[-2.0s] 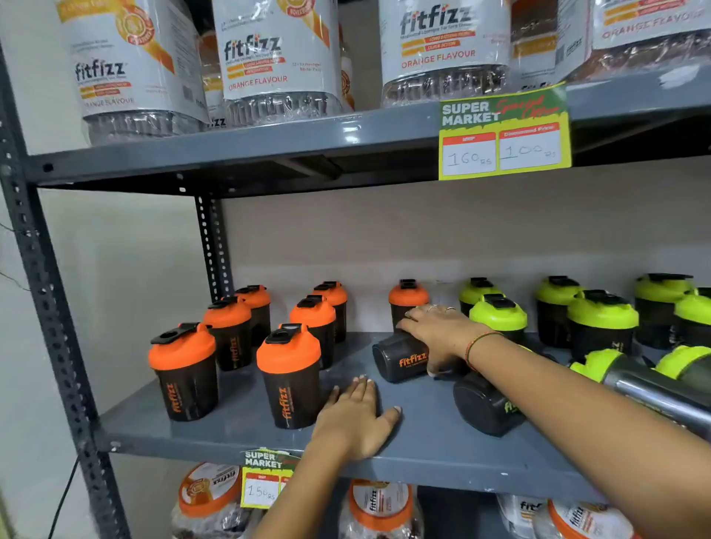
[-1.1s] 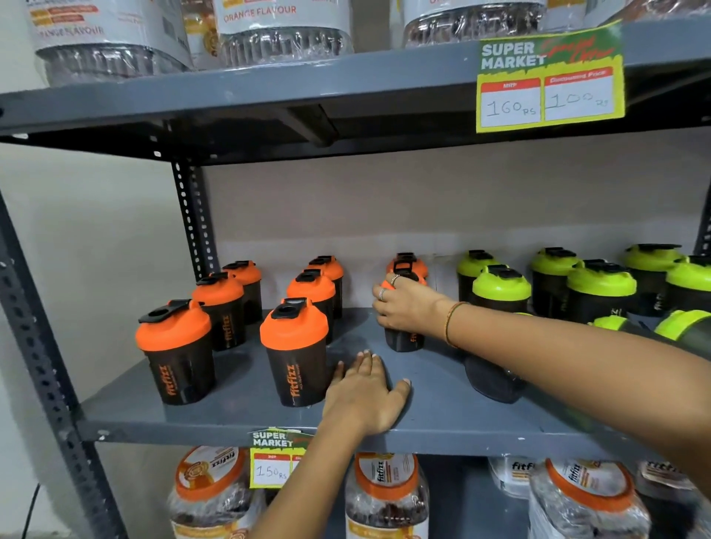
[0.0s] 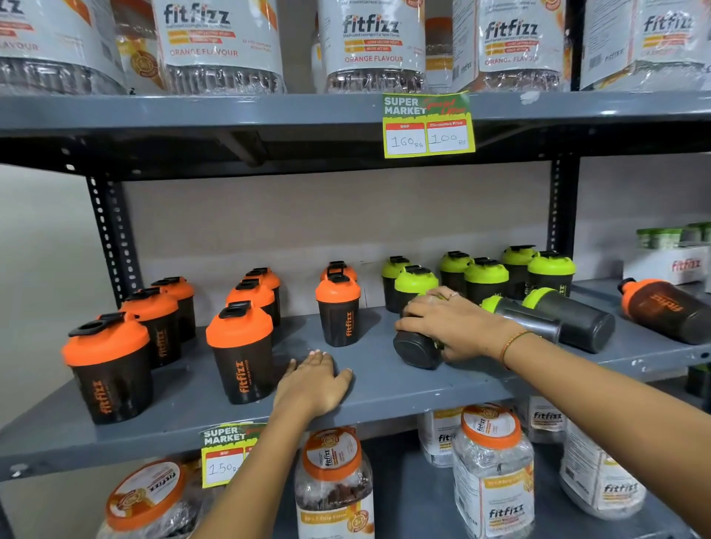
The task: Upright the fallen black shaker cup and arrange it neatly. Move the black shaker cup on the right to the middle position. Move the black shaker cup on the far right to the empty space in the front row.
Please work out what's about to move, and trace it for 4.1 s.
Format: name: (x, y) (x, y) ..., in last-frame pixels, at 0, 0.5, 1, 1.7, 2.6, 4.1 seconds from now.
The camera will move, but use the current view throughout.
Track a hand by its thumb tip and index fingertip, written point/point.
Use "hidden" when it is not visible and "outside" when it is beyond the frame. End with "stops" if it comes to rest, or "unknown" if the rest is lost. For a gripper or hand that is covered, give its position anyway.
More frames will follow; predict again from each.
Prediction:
black shaker cup with green lid: (522, 320) (522, 320) (513, 329) (506, 315) stops
black shaker cup with green lid: (570, 319) (570, 319) (570, 319) (570, 319) (575, 325) (580, 303)
left hand: (349, 367)/(331, 357) (350, 368)/(335, 370) (369, 370)/(354, 366) (384, 368)/(367, 351) (375, 371)/(361, 351) (363, 368)/(350, 360)
right hand: (444, 349)/(403, 328) (442, 342)/(407, 340) (485, 320)/(500, 281) (486, 312)/(521, 282) (539, 315)/(550, 324) (628, 304)/(665, 292)

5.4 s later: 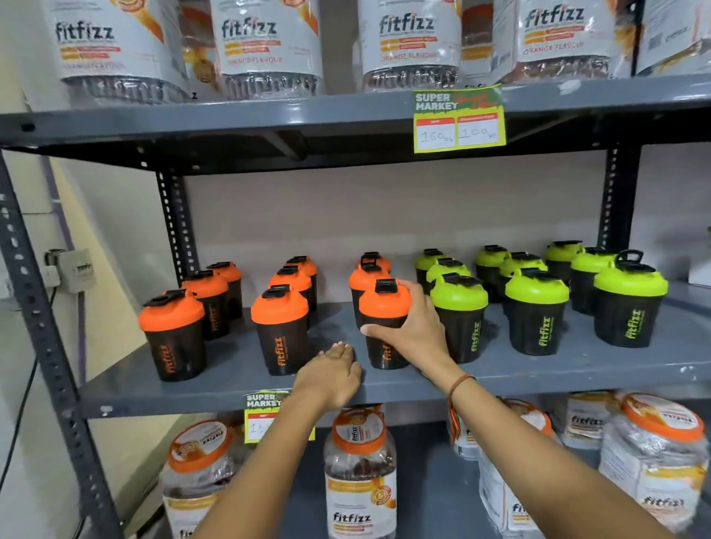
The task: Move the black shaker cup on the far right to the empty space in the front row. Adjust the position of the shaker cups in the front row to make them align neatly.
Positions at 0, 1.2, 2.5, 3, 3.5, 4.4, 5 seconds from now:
black shaker cup with green lid: (537, 312) (537, 312) (537, 312) (537, 312) (537, 312) (547, 309) (580, 307)
black shaker cup with green lid: (629, 302) (629, 302) (629, 302) (629, 302) (629, 302) (627, 306) (655, 304)
left hand: (358, 361)/(349, 347) (357, 360)/(351, 339) (403, 355)/(376, 333) (407, 357)/(379, 335) (394, 334)/(348, 302) (584, 333)/(523, 313) (625, 332)/(558, 313)
right hand: (361, 329)/(396, 285) (359, 292)/(366, 262) (442, 336)/(471, 292) (447, 340)/(477, 308) (478, 334)/(502, 304) (620, 328)/(628, 298) (666, 327)/(651, 298)

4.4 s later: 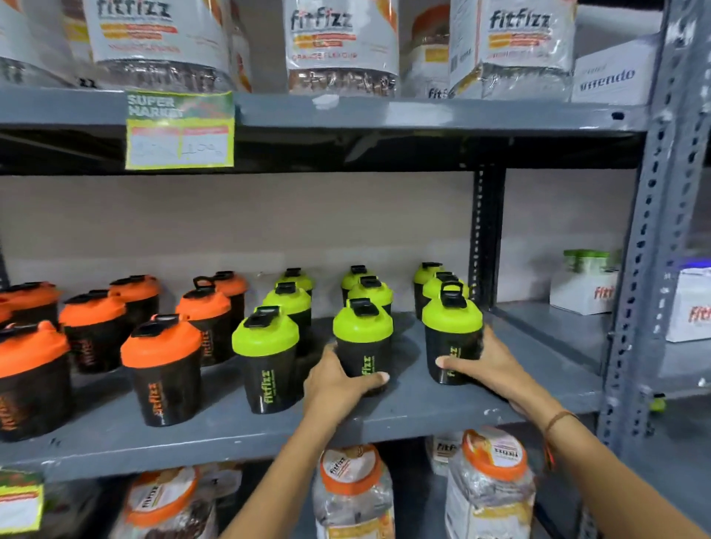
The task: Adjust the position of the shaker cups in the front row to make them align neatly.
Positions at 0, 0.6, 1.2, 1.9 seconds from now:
black shaker cup with green lid: (363, 346) (390, 345) (389, 350) (384, 349)
black shaker cup with green lid: (453, 339) (472, 339) stops
left hand: (390, 375)/(347, 348) (421, 376)/(376, 349) (287, 374)/(213, 349) (294, 393)/(253, 361)
right hand: (437, 365)/(458, 329) (465, 369)/(471, 331) (443, 353)/(466, 326) (370, 388)/(402, 356)

